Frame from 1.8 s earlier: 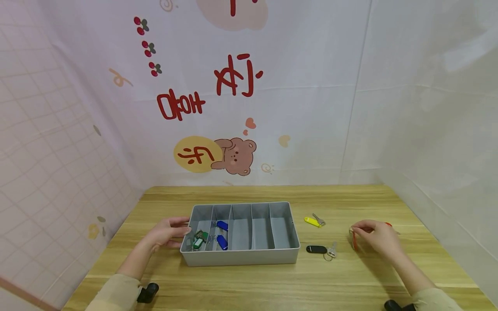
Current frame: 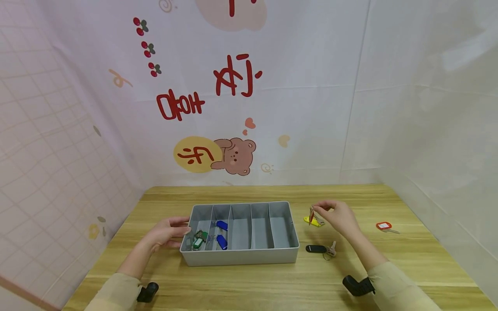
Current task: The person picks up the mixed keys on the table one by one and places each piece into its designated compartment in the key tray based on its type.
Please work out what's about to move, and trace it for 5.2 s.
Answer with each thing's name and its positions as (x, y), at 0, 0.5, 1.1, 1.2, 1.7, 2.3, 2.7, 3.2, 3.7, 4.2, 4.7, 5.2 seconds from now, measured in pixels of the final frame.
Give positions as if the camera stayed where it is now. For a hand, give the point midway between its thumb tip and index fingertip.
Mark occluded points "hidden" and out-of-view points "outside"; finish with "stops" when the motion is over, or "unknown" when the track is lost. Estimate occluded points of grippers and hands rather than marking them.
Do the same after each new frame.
key with red tag: (311, 215) (305, 206) (294, 203) (292, 203) (276, 204) (256, 207) (248, 210) (243, 214) (241, 216) (241, 216) (242, 229) (242, 229)
right hand: (315, 209) (308, 199) (296, 196) (293, 196) (276, 197) (254, 200) (245, 202) (240, 206) (240, 209) (240, 211) (241, 210) (244, 208)

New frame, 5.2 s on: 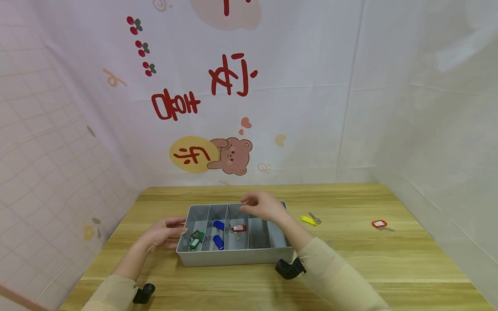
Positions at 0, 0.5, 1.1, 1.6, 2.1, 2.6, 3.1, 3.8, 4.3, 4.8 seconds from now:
right hand: (240, 207) (251, 208) (265, 213) (278, 215) (305, 211) (331, 209) (350, 208) (370, 214) (376, 220) (378, 223)

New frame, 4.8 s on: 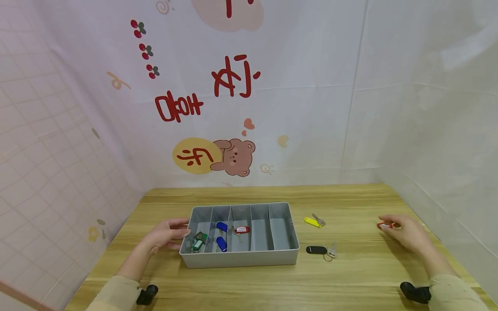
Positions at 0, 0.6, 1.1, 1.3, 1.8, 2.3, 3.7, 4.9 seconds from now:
key with red tag: (385, 225) (384, 226) (381, 228) (379, 228) (371, 226) (361, 226) (327, 215) (297, 208)
right hand: (384, 225) (383, 228) (381, 229) (379, 227) (375, 223) (364, 218) (332, 208) (301, 200)

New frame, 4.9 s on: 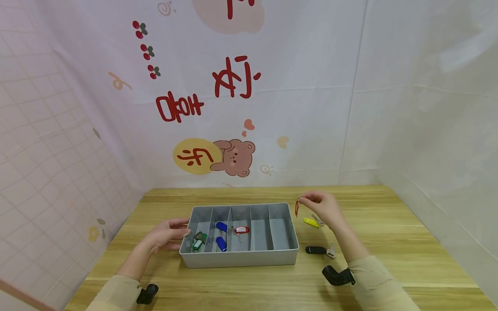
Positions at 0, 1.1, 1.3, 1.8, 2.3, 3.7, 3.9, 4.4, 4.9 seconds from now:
key with red tag: (296, 208) (260, 212) (255, 214) (245, 218) (240, 222) (234, 246) stops
right hand: (300, 201) (262, 206) (256, 207) (245, 211) (242, 215) (250, 212) (257, 211) (277, 208) (292, 206)

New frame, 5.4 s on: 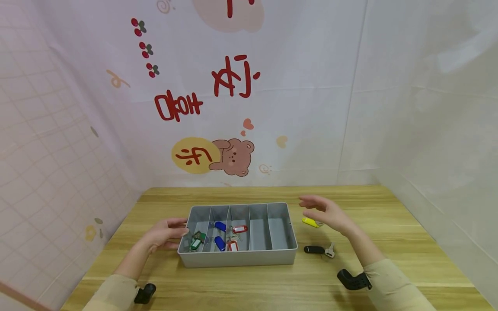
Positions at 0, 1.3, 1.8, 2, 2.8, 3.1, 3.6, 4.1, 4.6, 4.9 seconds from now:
right hand: (303, 207) (318, 215) (318, 221) (317, 223) (317, 227) (318, 227) (318, 223) (318, 217) (317, 213) (315, 208)

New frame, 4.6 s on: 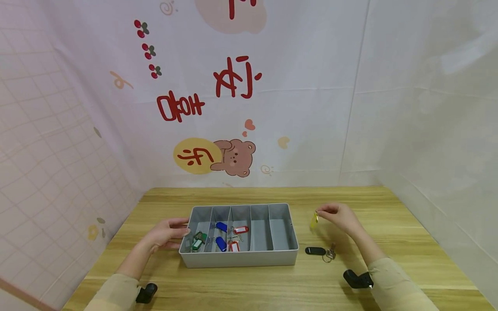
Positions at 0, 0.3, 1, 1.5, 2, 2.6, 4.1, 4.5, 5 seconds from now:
key with yellow tag: (314, 220) (313, 217) (306, 208) (297, 204) (283, 205) (270, 206) (262, 226) stops
right hand: (318, 214) (317, 209) (309, 199) (299, 197) (285, 195) (271, 196) (264, 218) (265, 214) (284, 216)

